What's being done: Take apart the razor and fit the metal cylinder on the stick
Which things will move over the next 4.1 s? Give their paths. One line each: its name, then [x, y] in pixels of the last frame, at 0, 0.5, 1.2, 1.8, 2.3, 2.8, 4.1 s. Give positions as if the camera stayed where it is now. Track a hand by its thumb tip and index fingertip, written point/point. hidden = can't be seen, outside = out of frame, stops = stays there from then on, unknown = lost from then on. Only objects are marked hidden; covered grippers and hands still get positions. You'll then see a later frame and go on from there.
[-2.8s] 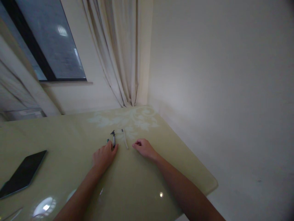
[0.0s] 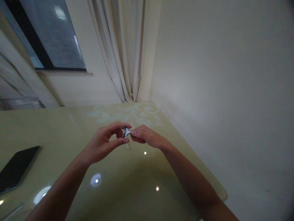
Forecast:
silver and black razor handle: [130, 133] [130, 133] [148, 122] [153, 118] [154, 120] [136, 122] [140, 125]
green and black razor cartridge: hidden hidden [145, 135] [151, 134] [155, 132] hidden hidden
green and black razor cartridge: [108, 140] [108, 140] [108, 140] [108, 140] [108, 140] [108, 139] [129, 135]
left hand: [128, 138]/[131, 127] [128, 140]/[130, 128] [143, 139]/[142, 132] unknown
right hand: [131, 131]/[142, 141] [131, 132]/[142, 141] [145, 116]/[150, 128] [150, 110]/[155, 124] [150, 112]/[155, 126] [137, 120]/[139, 134] [131, 132]/[130, 136]

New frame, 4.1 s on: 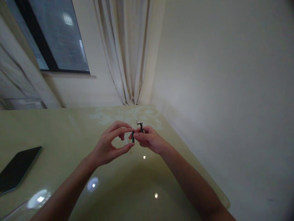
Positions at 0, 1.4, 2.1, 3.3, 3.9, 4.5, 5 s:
silver and black razor handle: [142, 128] [144, 134] [142, 135] [138, 135] [135, 133] [132, 137] [136, 134]
green and black razor cartridge: [133, 137] [130, 133] [130, 137] [128, 133] [128, 132] [125, 136] [126, 133]
left hand: [132, 142]/[135, 131] [130, 136]/[135, 131] [132, 140]/[134, 134] [131, 141]/[133, 126] [131, 138]/[133, 127] [128, 141]/[131, 130] [129, 137]/[129, 129]
right hand: [133, 135]/[132, 138] [131, 139]/[131, 132] [132, 139]/[131, 135] [134, 139]/[133, 148] [132, 137]/[133, 146] [128, 141]/[132, 147] [131, 135]/[131, 138]

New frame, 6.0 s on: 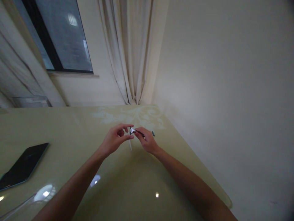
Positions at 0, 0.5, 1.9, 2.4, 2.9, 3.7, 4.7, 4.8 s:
silver and black razor handle: [139, 133] [140, 130] [161, 131] [160, 129] [161, 134] stops
green and black razor cartridge: [153, 133] [153, 133] [153, 133] [153, 133] [152, 133] [150, 133] [130, 147] [130, 147]
green and black razor cartridge: [130, 131] [130, 129] [156, 128] stops
white toothbrush with dark bristles: [130, 142] [130, 142] [130, 142] [131, 146] [160, 140] [175, 128] [149, 145] [148, 145]
left hand: [134, 135]/[133, 127] [133, 135]/[133, 124] [134, 143]/[129, 143] [128, 144]/[126, 149] [141, 143]/[140, 146] [150, 135]/[148, 132] [129, 150]/[128, 142] [129, 150]/[128, 142]
right hand: [135, 133]/[132, 133] [136, 132]/[133, 132] [158, 130]/[157, 131] [158, 129]/[157, 131] [143, 130]/[141, 134] [160, 122]/[155, 129] [130, 146]/[132, 147] [130, 146]/[132, 147]

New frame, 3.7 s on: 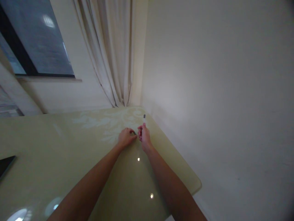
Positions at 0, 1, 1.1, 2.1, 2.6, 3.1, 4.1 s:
green and black razor cartridge: [135, 134] [111, 148] [111, 149] [113, 148] [112, 146] [112, 141] [110, 139]
white toothbrush with dark bristles: [144, 125] [114, 139] [113, 139] [109, 138] [113, 138] stops
left hand: [135, 135]/[134, 133] [111, 152]/[110, 145] [111, 152]/[110, 145] [113, 152]/[114, 145] [110, 150]/[115, 143] [112, 141]/[110, 140] [113, 142]/[110, 136]
right hand: [143, 122]/[139, 129] [112, 148]/[114, 149] [112, 148]/[114, 149] [114, 148]/[114, 148] [113, 147]/[115, 146] [113, 145]/[114, 146] [124, 138]/[122, 142]

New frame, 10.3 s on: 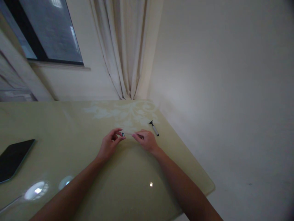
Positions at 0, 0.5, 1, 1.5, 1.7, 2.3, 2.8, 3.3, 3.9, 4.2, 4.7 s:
green and black razor cartridge: [123, 134] [123, 133] [123, 134] [122, 132] [122, 133] [122, 133] [126, 136] [128, 139] [123, 134] stops
left hand: [125, 136]/[122, 130] [124, 137]/[122, 131] [124, 136]/[122, 130] [124, 136]/[121, 130] [124, 135]/[121, 130] [124, 136]/[121, 130] [127, 139]/[125, 133] [130, 143]/[128, 134] [126, 137]/[123, 133] stops
right hand: [134, 134]/[135, 138] [134, 133]/[135, 138] [133, 134]/[134, 138] [133, 135]/[133, 138] [133, 135]/[133, 138] [133, 136]/[133, 140] [129, 136]/[130, 141] [128, 137]/[131, 142] [134, 135]/[132, 139] [134, 136]/[132, 138] [135, 135]/[134, 137]

